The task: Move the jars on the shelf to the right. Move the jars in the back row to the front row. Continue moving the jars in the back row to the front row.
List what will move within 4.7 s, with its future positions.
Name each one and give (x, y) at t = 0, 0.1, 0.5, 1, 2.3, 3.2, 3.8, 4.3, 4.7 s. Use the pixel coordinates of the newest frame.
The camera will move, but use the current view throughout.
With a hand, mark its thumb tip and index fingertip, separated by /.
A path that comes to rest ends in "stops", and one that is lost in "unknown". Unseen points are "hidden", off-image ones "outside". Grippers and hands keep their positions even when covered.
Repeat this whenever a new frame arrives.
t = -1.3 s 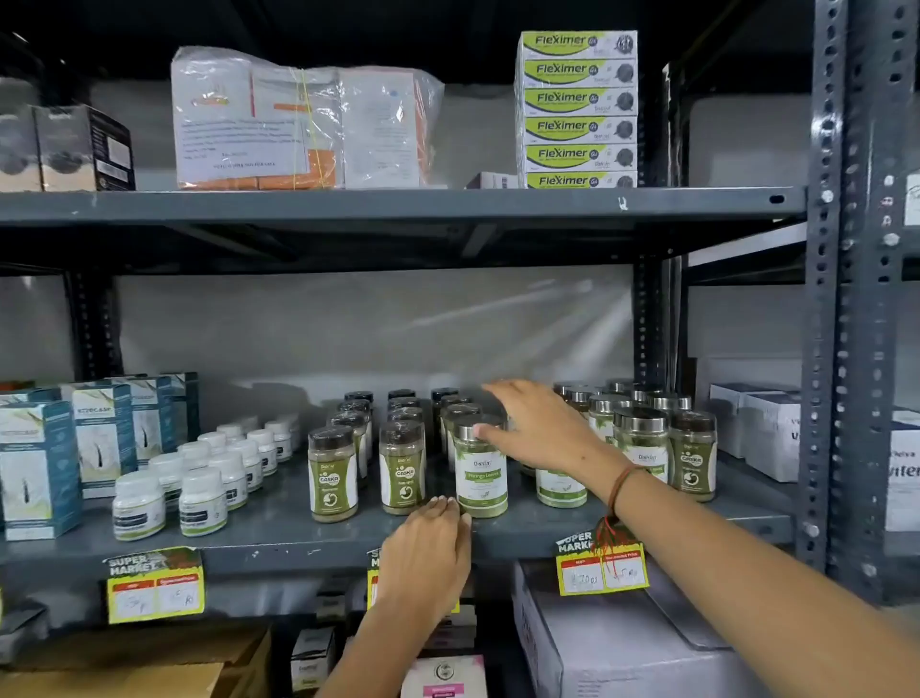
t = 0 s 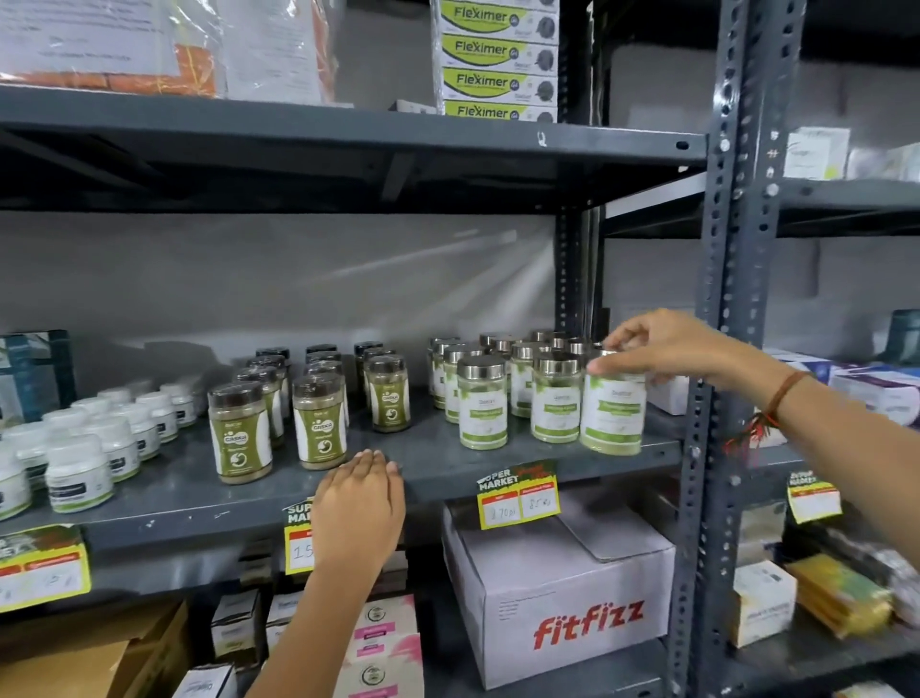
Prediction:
silver-lidded jar with white and green label: (614, 404) (643, 400) (649, 396) (646, 396) (646, 396) (646, 396) (646, 396) (652, 396) (629, 391)
dark-lidded jar with olive green label: (600, 393) (600, 393) (600, 393) (600, 393) (466, 310) (402, 411) stops
right hand: (590, 366)/(606, 352) (609, 367)/(633, 355) (616, 376)/(646, 359) (606, 348)/(628, 316) (469, 315)/(455, 269) (395, 408)/(371, 365) (544, 328)/(545, 306) (634, 371)/(638, 355) (614, 377)/(603, 349)

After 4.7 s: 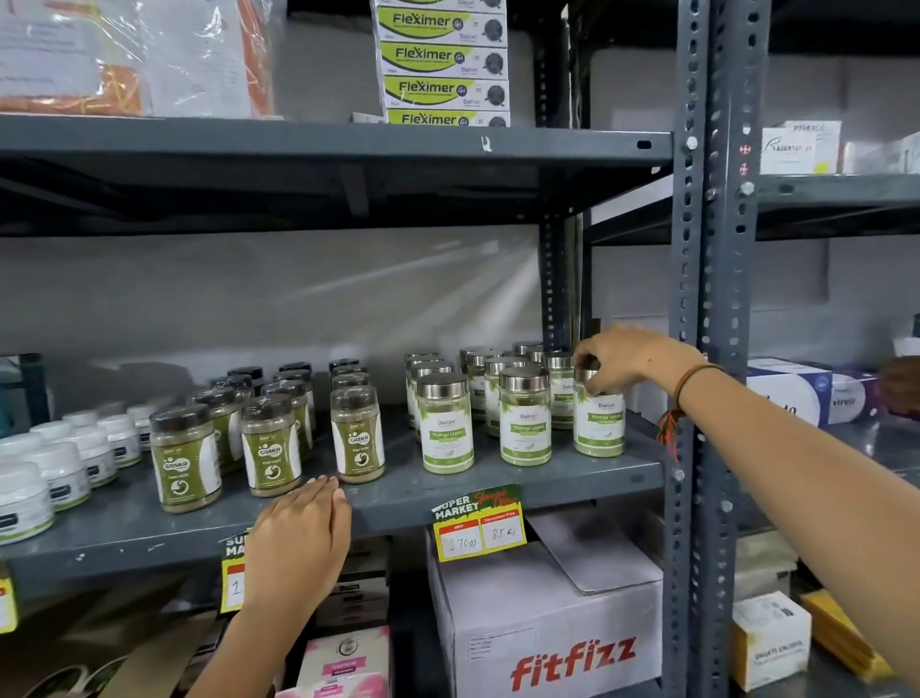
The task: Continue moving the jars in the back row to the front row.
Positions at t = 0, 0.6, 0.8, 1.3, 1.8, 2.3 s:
left hand: (338, 503)/(331, 509) (339, 502)/(331, 503) (337, 501)/(330, 503) (339, 501)/(330, 504) (337, 500)/(331, 495) (339, 494)/(335, 486)
right hand: (586, 393)/(577, 363) (543, 365)/(545, 337) (511, 404)/(515, 366) (510, 408)/(507, 360) (340, 428)/(337, 374) (330, 436)/(335, 384)

